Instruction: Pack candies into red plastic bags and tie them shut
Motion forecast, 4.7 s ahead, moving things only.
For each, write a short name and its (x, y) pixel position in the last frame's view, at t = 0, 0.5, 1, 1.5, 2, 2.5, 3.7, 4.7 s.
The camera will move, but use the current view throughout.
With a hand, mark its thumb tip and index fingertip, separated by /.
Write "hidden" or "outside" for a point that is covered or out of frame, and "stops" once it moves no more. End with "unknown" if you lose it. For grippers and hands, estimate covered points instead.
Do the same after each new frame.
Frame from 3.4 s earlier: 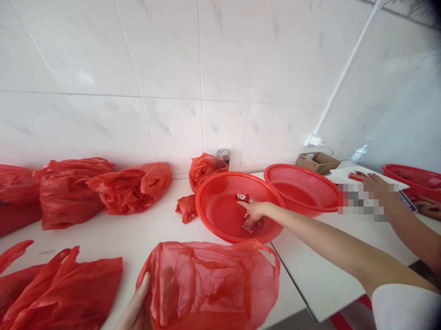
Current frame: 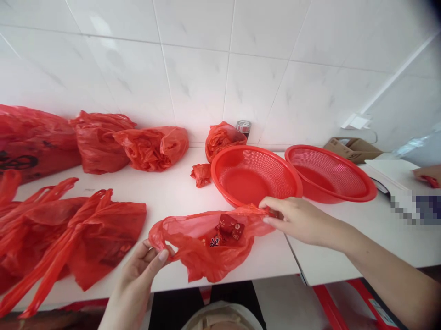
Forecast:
red plastic bag: (210, 243) (202, 263) (184, 219) (151, 252) (127, 247) (150, 241) (158, 228) (166, 234)
left hand: (168, 251)/(167, 241) (108, 158)/(124, 170) unknown
right hand: (268, 217)/(267, 219) (254, 137)/(258, 136) (232, 145)/(238, 140) (149, 164)/(145, 148) (158, 196)/(154, 189) (157, 183)/(154, 190) (188, 177)/(184, 183) (180, 200)/(183, 207)

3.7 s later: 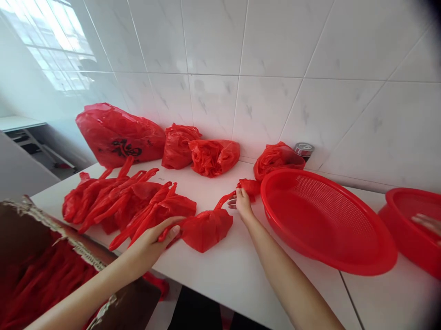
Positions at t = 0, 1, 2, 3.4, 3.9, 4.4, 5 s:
red plastic bag: (205, 228) (212, 237) (211, 239) (179, 216) (129, 204) (133, 201) (133, 201)
red plastic bag: (250, 188) (250, 188) (250, 188) (250, 188) (250, 188) (243, 191) (265, 195)
right hand: (237, 188)/(231, 193) (228, 209)/(228, 217) (229, 208)/(230, 215) (230, 208)/(233, 217) (230, 208)/(232, 216) (241, 197)/(242, 195) (264, 205)/(264, 203)

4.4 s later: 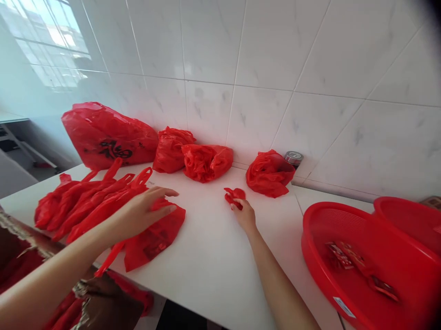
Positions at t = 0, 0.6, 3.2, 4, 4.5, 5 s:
red plastic bag: (236, 196) (249, 200) (246, 264) (256, 258) (243, 245) (242, 249)
handful of red and gold wrapped candies: (346, 256) (346, 256) (318, 232) (255, 250) (250, 246) (249, 253)
small red wrapped candy: (382, 288) (382, 288) (382, 288) (382, 288) (347, 259) (321, 237)
left hand: (175, 205)/(178, 194) (242, 207)/(237, 204) (214, 248)/(217, 230) (227, 245)/(214, 222) (212, 233)/(205, 213) (214, 243)/(214, 223)
right hand: (233, 202)/(234, 200) (256, 211)/(256, 209) (304, 234)/(299, 226) (242, 236)/(243, 223) (283, 248)/(265, 234) (317, 237)/(315, 237)

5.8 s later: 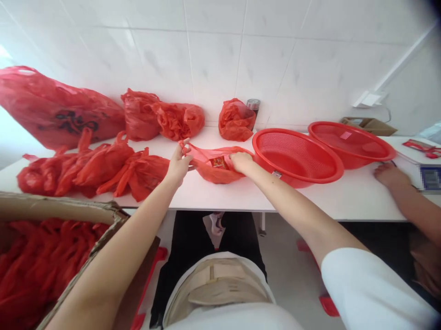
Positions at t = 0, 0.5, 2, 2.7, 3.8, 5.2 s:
red plastic bag: (217, 166) (214, 169) (214, 171) (199, 131) (210, 142) (197, 141)
left hand: (194, 159)/(190, 141) (195, 165)/(191, 144) (197, 158)/(199, 150) (174, 89)/(174, 95) (190, 154)/(185, 156) (206, 130)/(212, 130)
right hand: (233, 164)/(231, 162) (226, 161)/(218, 159) (223, 157)/(217, 155) (235, 90)/(233, 84) (246, 108)/(248, 104) (191, 101)/(185, 97)

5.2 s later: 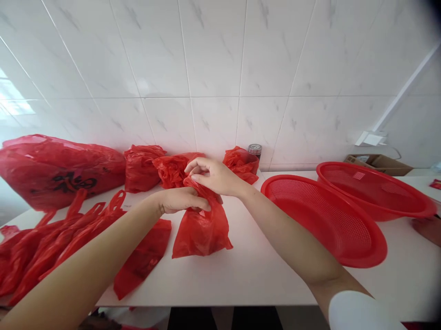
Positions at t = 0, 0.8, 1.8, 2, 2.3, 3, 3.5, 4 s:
red plastic bag: (202, 226) (206, 217) (208, 228) (209, 234) (218, 226) (220, 223) (219, 220) (226, 219)
left hand: (212, 209)/(219, 205) (207, 204)/(212, 204) (189, 211)/(194, 217) (205, 208)/(205, 216) (204, 210)/(206, 212) (202, 212)/(202, 212) (194, 212)/(196, 217) (210, 203)/(212, 194)
right hand: (194, 177)/(187, 174) (213, 183)/(205, 184) (227, 197)/(222, 199) (221, 205)/(218, 207) (237, 202)/(234, 203) (240, 204)/(237, 206) (243, 203)/(241, 204) (244, 201)/(243, 200)

